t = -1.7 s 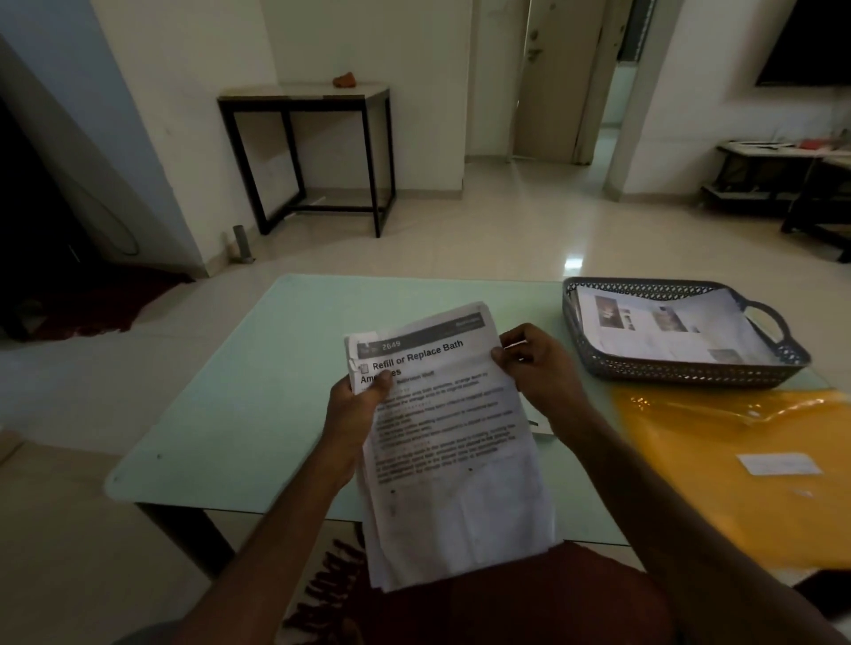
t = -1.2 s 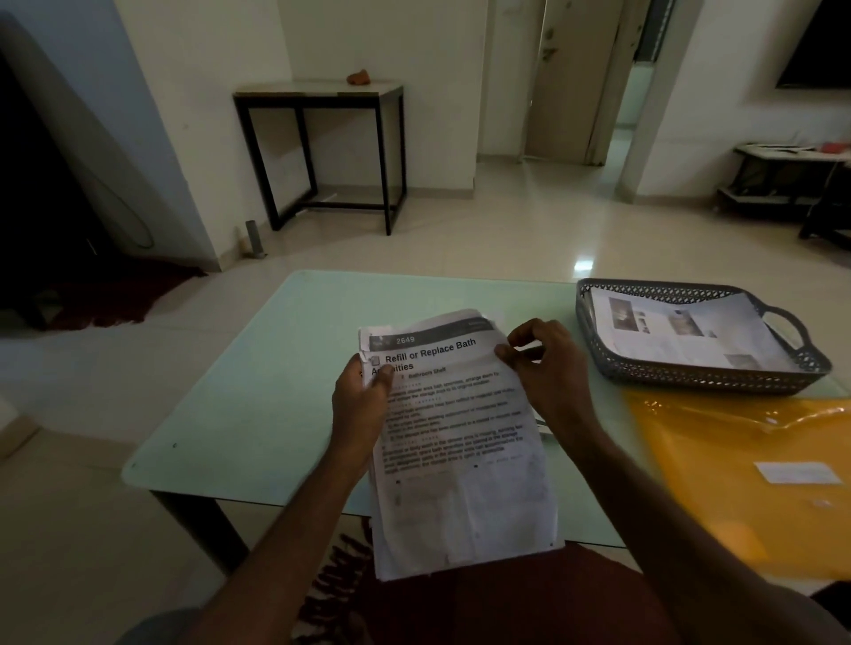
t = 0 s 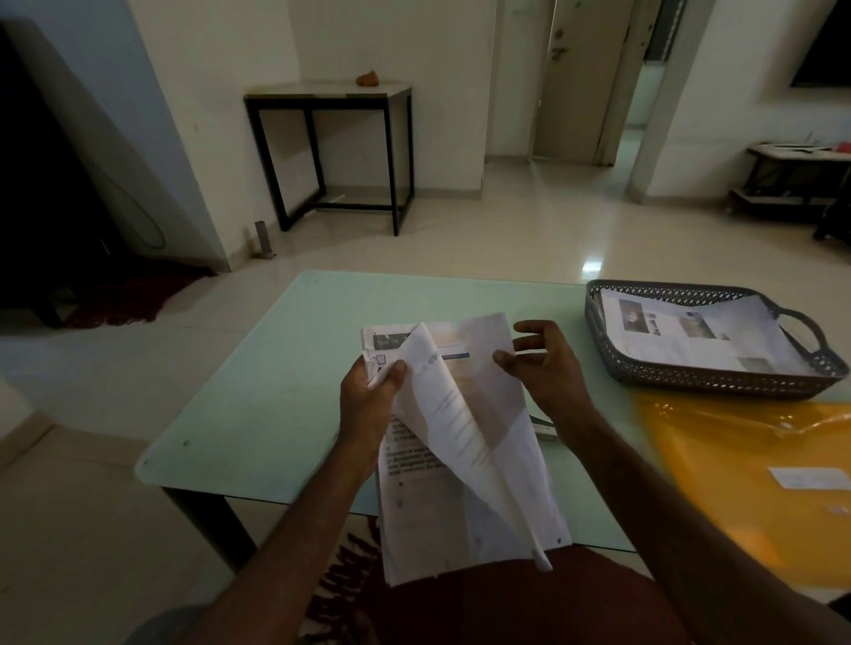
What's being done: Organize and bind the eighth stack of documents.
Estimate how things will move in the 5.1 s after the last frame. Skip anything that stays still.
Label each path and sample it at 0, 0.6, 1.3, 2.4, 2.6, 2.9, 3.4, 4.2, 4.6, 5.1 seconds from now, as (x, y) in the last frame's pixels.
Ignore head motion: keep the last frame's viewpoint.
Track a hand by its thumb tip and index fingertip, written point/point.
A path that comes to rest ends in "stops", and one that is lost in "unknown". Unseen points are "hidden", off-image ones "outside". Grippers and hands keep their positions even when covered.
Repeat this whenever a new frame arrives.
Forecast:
left hand: (401, 363)/(394, 355) (399, 362)/(392, 356) (407, 358)/(396, 349) (399, 362)/(390, 354) (397, 360)/(389, 354) (373, 335)/(387, 342) (410, 365)/(389, 352) stops
right hand: (499, 352)/(520, 329) (494, 352)/(503, 344) (501, 347)/(528, 325) (506, 345)/(519, 340) (474, 365)/(482, 355) (430, 407)/(418, 387) (497, 349)/(512, 331) (498, 351)/(504, 341) (445, 377)/(442, 367) (510, 349)/(521, 338)

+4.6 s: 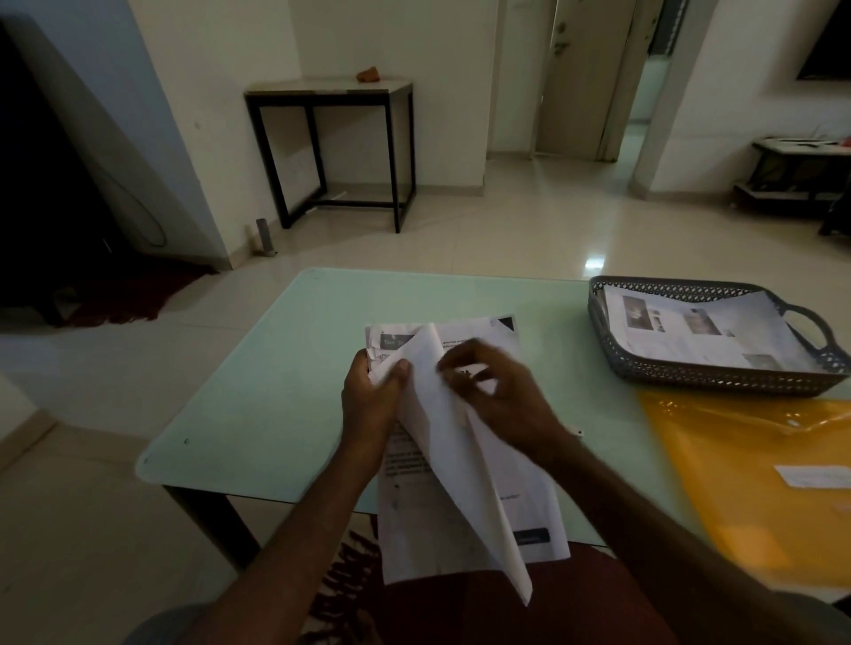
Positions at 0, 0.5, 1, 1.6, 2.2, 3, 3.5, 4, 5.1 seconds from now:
stapled documents titled 'Refill or Replace Bath Amenities': (463, 450) (465, 448) (464, 454) (468, 448) (468, 458) (464, 453) (451, 477) (421, 394) (645, 351)
left hand: (409, 360)/(393, 353) (405, 362)/(391, 354) (391, 336)/(403, 349) (399, 357)/(397, 352) (392, 339)/(401, 351) (395, 358)/(389, 357) (378, 343)/(392, 362) (343, 360)/(336, 355) (553, 343)/(552, 329)
right hand: (445, 375)/(443, 364) (511, 347)/(522, 335) (415, 419)/(411, 399) (516, 338)/(538, 316) (402, 436)/(393, 411) (459, 381)/(462, 366) (419, 437)/(444, 358) (485, 390)/(488, 378) (738, 350)/(760, 330)

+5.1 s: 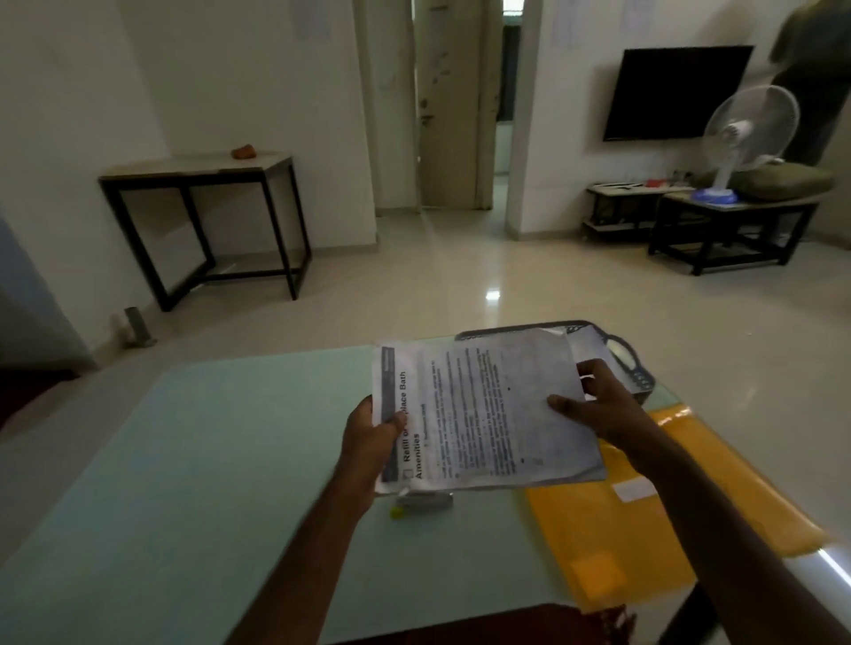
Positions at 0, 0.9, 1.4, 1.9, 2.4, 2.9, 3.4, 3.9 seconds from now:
stapled documents titled 'Refill or Replace Bath Amenities': (481, 412) (537, 376) stops
left hand: (403, 421)/(402, 406) (511, 388)/(496, 387) (514, 389)/(487, 391) (507, 387)/(489, 391) (512, 394)/(479, 392) (492, 383)/(468, 383) (496, 379)/(463, 369) (480, 370)/(462, 368)
right hand: (548, 399)/(564, 377) (596, 383)/(608, 365) (590, 391)/(598, 387) (590, 389)/(596, 385) (592, 389)/(598, 388) (580, 372)/(606, 366) (565, 378)/(612, 368) (574, 364)/(616, 364)

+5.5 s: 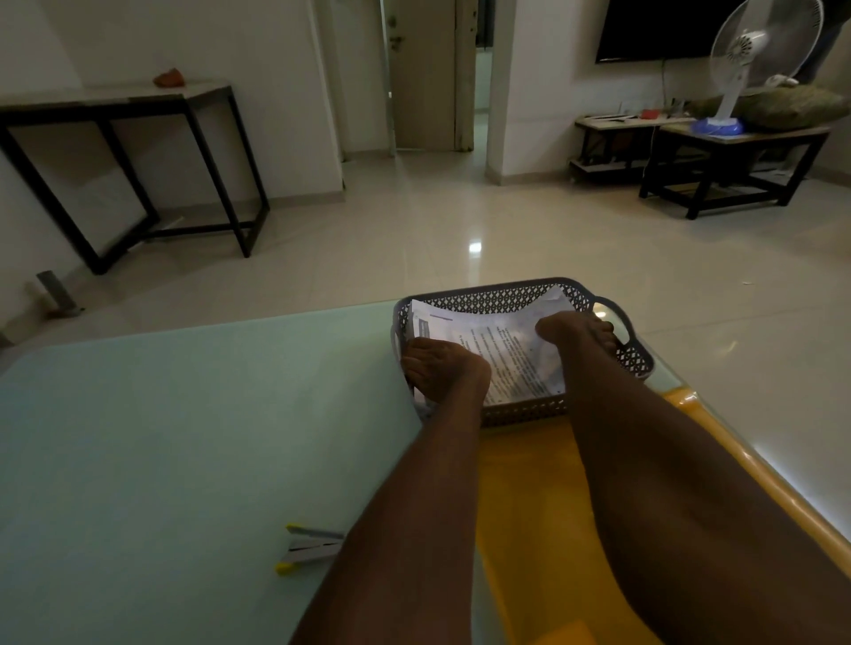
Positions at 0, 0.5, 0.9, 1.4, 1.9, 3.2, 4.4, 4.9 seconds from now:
stapled documents titled 'Refill or Replace Bath Amenities': (497, 354) (504, 350) (504, 347) (516, 346) (500, 354) (498, 357) (141, 451) outside
left hand: (445, 356)/(455, 359) (447, 358)/(412, 348) (445, 358)/(411, 347) (431, 350)/(411, 346) (455, 361)/(413, 347) (421, 348)/(414, 346) (97, 457)/(96, 450) outside
right hand: (539, 329)/(591, 329) (545, 331)/(577, 332) (554, 326)/(581, 324) (555, 339)/(558, 301) (552, 318)/(551, 282) (461, 329)/(508, 333) (184, 298)/(241, 347) (32, 499)/(80, 432)

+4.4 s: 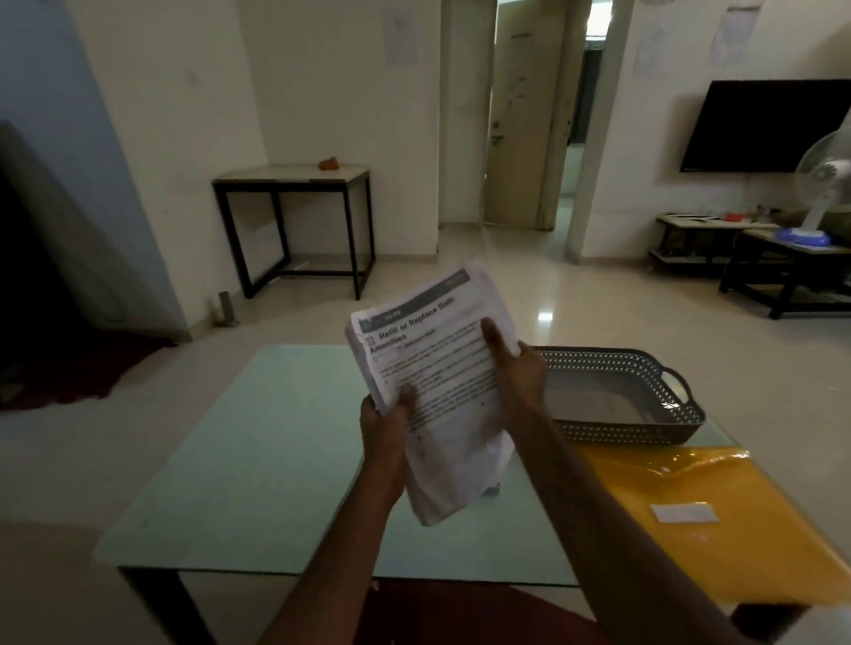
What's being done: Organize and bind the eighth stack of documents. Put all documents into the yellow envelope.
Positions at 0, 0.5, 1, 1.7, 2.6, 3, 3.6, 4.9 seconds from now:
stapled documents titled 'Refill or Replace Bath Amenities': (436, 388) (382, 392) (396, 432) (415, 435) (422, 435) (429, 402) (435, 442) (645, 444)
left hand: (417, 388)/(402, 388) (329, 389)/(321, 382) (360, 452)/(348, 442) (379, 465)/(367, 456) (407, 404)/(383, 390) (358, 356)/(280, 311) (402, 458)/(385, 444) (533, 439)/(543, 466)
right hand: (483, 324)/(483, 350) (417, 392)/(424, 373) (420, 446)/(431, 432) (445, 465)/(446, 451) (431, 417)/(400, 341) (448, 380)/(455, 367) (467, 454)/(472, 443) (681, 482)/(679, 456)

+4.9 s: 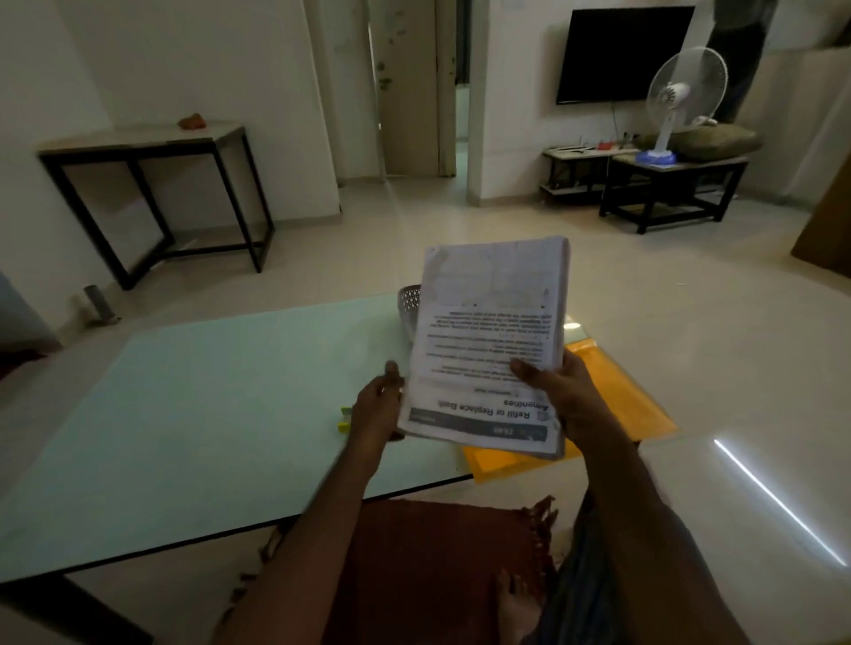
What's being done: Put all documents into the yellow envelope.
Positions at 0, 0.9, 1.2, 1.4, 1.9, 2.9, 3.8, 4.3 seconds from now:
stapled documents titled 'Refill or Replace Bath Amenities': (488, 346) (496, 333) (395, 358) (333, 376) (288, 393) (317, 371) (331, 424) (321, 420)
yellow plastic envelope: (612, 399) (398, 376) (256, 413) (162, 464) (130, 464) (77, 472) (116, 474) (118, 469)
left hand: (394, 363)/(411, 385) (367, 397)/(364, 389) (223, 381)/(223, 379) (131, 392)/(138, 388) (147, 402)/(127, 396) (206, 403)/(201, 412) (232, 463)/(213, 435) (225, 465)/(225, 444)
right hand: (516, 370)/(516, 349) (519, 356)/(521, 338) (422, 379)/(421, 361) (361, 391)/(360, 370) (309, 396)/(309, 379) (337, 376)/(334, 357) (351, 425)/(345, 411) (337, 415)/(334, 403)

